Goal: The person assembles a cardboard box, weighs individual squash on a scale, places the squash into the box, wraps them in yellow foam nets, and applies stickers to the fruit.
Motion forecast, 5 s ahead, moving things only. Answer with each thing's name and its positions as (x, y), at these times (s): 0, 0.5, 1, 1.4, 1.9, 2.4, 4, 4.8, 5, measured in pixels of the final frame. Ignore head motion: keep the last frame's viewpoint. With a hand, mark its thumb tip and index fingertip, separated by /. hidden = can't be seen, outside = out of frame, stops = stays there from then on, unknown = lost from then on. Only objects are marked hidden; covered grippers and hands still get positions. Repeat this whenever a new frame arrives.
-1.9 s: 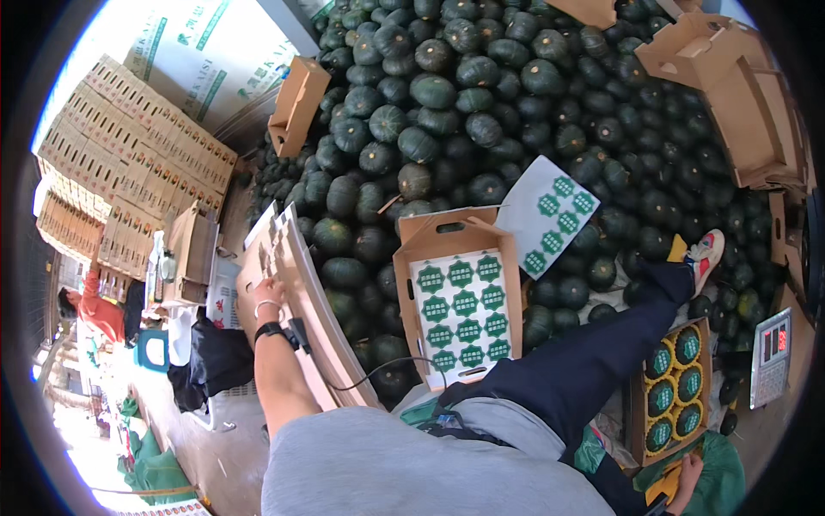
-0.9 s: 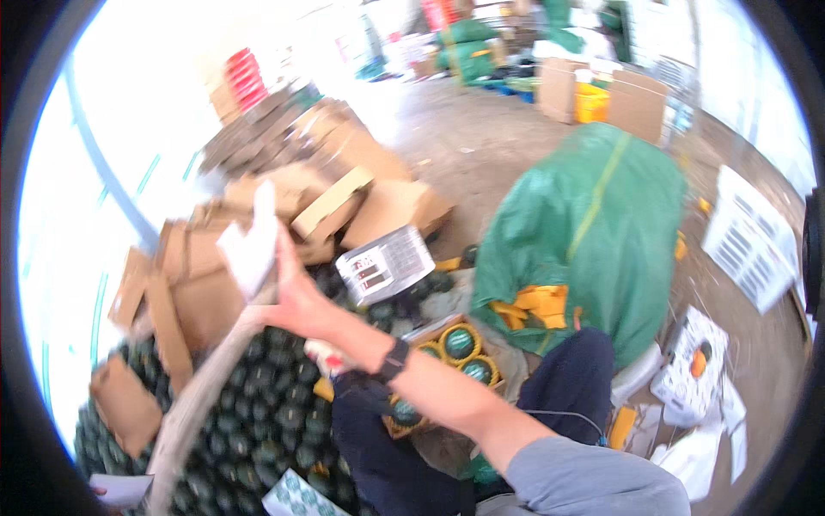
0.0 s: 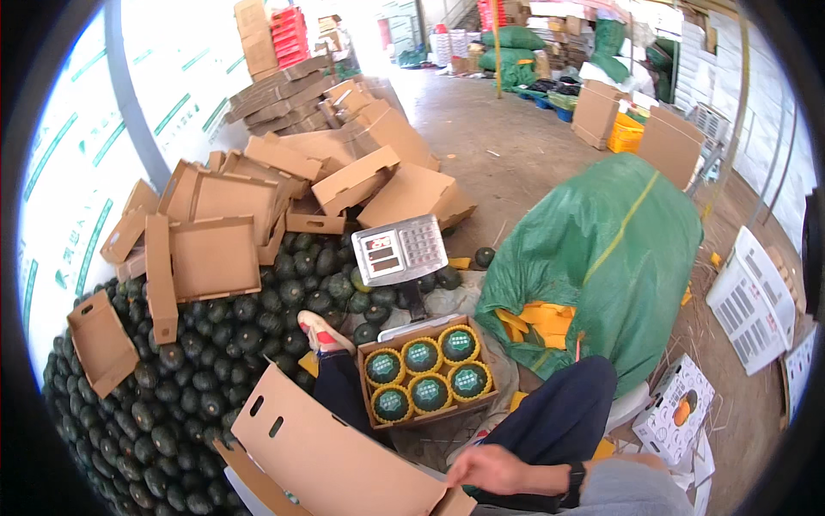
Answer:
white printed cardboard box lid: (333, 458) (310, 448) (344, 469) (348, 452) (372, 472) (397, 349) (431, 370) (550, 384) (663, 360)
left hand: (353, 504)/(345, 486) outside (231, 455)/(234, 445) (256, 422)/(267, 407) (295, 418)/(285, 410) (295, 372)/(322, 371) unknown
right hand: (470, 459)/(463, 472) outside (434, 507)/(393, 496) (358, 356)/(348, 350) (364, 387)/(357, 373) (465, 276)/(449, 268) (464, 358)/(478, 344) (644, 382)/(652, 375) (715, 414)/(714, 409)

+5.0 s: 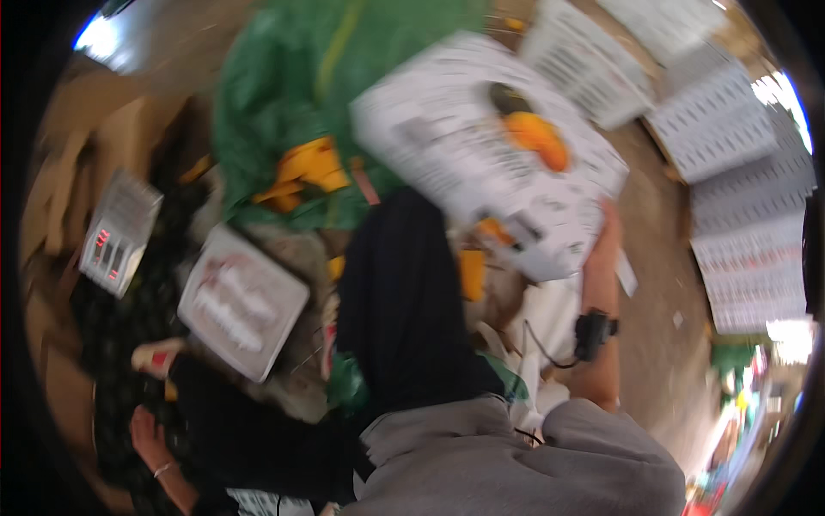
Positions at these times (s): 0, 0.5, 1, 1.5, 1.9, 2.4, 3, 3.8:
white printed cardboard box lid: (496, 148) (555, 186) (493, 301) (493, 301) hidden hidden hidden hidden
brown cardboard tray: hidden hidden hidden (136, 458) (204, 349) (227, 304) stops
dark green squash: hidden hidden hidden hidden hidden (180, 427) (183, 397) (185, 340)
dark green squash: hidden hidden hidden hidden hidden (153, 341) (151, 331) (209, 296)
left hand: (149, 416)/(146, 404) outside unknown
right hand: (603, 206)/(597, 196) (557, 220)/(553, 226) (379, 181)/(371, 174) (204, 327)/(184, 328) (278, 332)/(242, 334) (224, 306)/(220, 292) (161, 322)/(145, 317) (243, 284)/(215, 272)

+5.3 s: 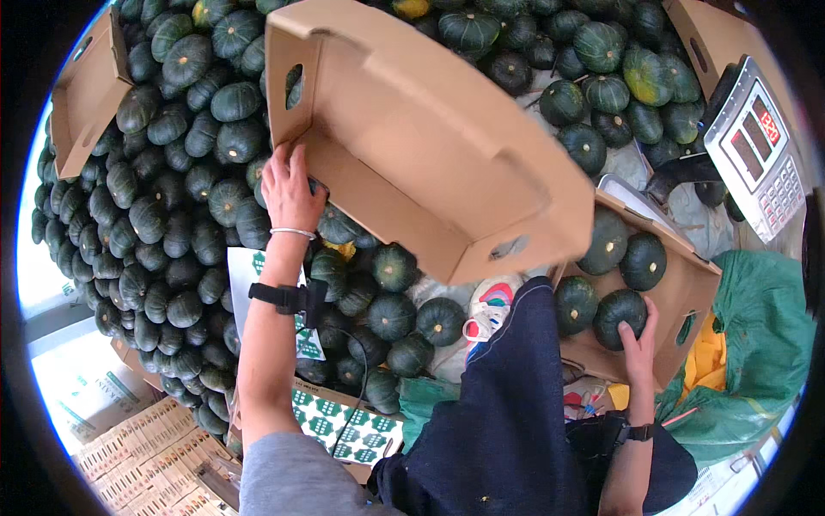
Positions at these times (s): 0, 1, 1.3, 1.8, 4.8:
brown cardboard tray: (419, 142) (128, 149) (155, 223) stops
dark green squash: hidden (475, 130) (475, 130) (531, 149) (690, 383)
left hand: (316, 185)/(302, 146) (206, 223)/(213, 221) (426, 150)/(411, 96) (522, 182)/(523, 130) outside
right hand: (630, 325)/(650, 301) (577, 318)/(579, 290) (562, 318)/(564, 293) (557, 286)/(573, 248) outside

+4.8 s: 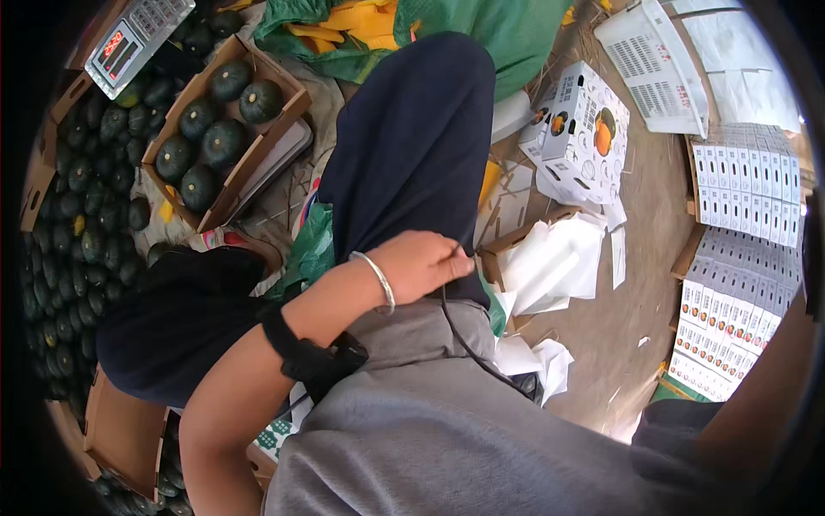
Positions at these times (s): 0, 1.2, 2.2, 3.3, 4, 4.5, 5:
left hand: (476, 270)/(459, 268) (448, 220)/(454, 244) (426, 381)/(424, 362) (412, 384)/(410, 373) (430, 377)/(419, 369) (398, 377)/(405, 364) (408, 356)/(418, 347)
right hand: (470, 225)/(426, 170) (483, 315)/(472, 297) (474, 379)/(471, 363) (457, 373)/(451, 360) (459, 370)/(455, 355) (455, 360)/(453, 350) (454, 356)/(455, 349)

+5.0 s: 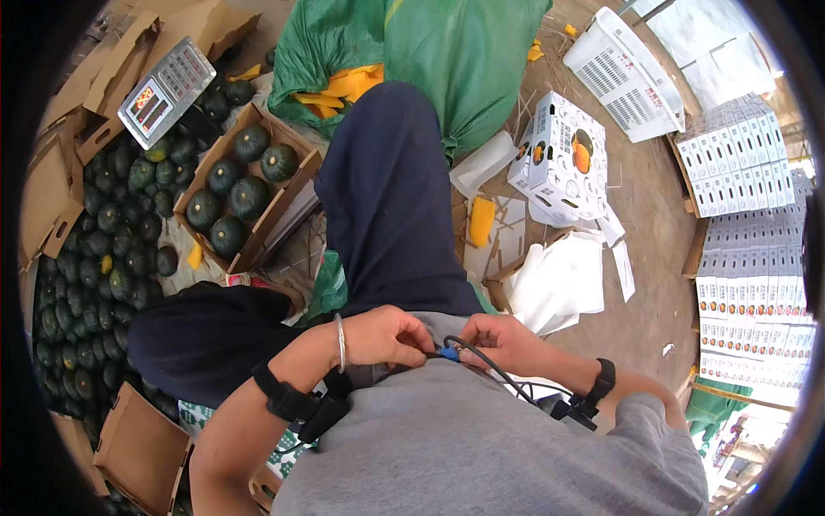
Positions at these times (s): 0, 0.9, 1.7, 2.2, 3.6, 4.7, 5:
left hand: (420, 361)/(430, 355) (432, 351)/(418, 331) (446, 361)/(444, 340) (452, 357)/(452, 349) (442, 345)/(440, 348) (453, 344)/(453, 331) (447, 340)/(446, 323)
right hand: (461, 356)/(462, 353) (454, 364)/(449, 351) (471, 366)/(450, 344) (460, 353)/(440, 333) (454, 346)/(469, 329) (476, 373)/(467, 352) (465, 375)/(459, 356)

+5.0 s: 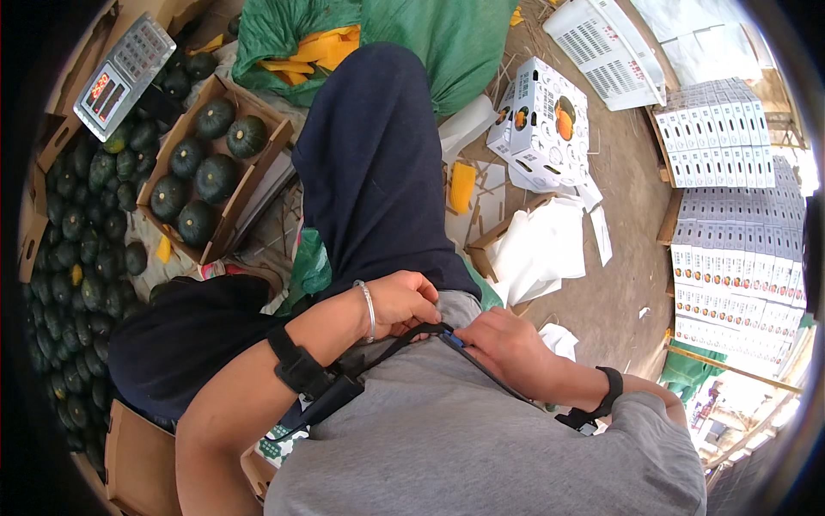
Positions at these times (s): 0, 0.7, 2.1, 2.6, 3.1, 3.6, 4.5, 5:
dark green squash: (196, 222) (196, 222) (196, 222) (196, 222) (196, 222) (196, 222) (182, 245) (205, 270)
yellow foam net: (462, 187) (462, 187) hidden (282, 190) (275, 264) (249, 256) (225, 261) (238, 258)
left hand: (442, 318)/(439, 299) (439, 314)/(436, 297) (244, 290)/(238, 282) (259, 198)/(246, 167) (246, 271)/(247, 279) (215, 287)/(193, 270) (182, 279)/(184, 272) (197, 281)/(221, 246)
right hand: (466, 354)/(459, 336) (467, 347)/(472, 343) (462, 180)/(463, 170) (246, 163)/(231, 133) (244, 236)/(234, 220) (244, 230)/(244, 211) (208, 228)/(212, 212) (207, 210)/(211, 217)

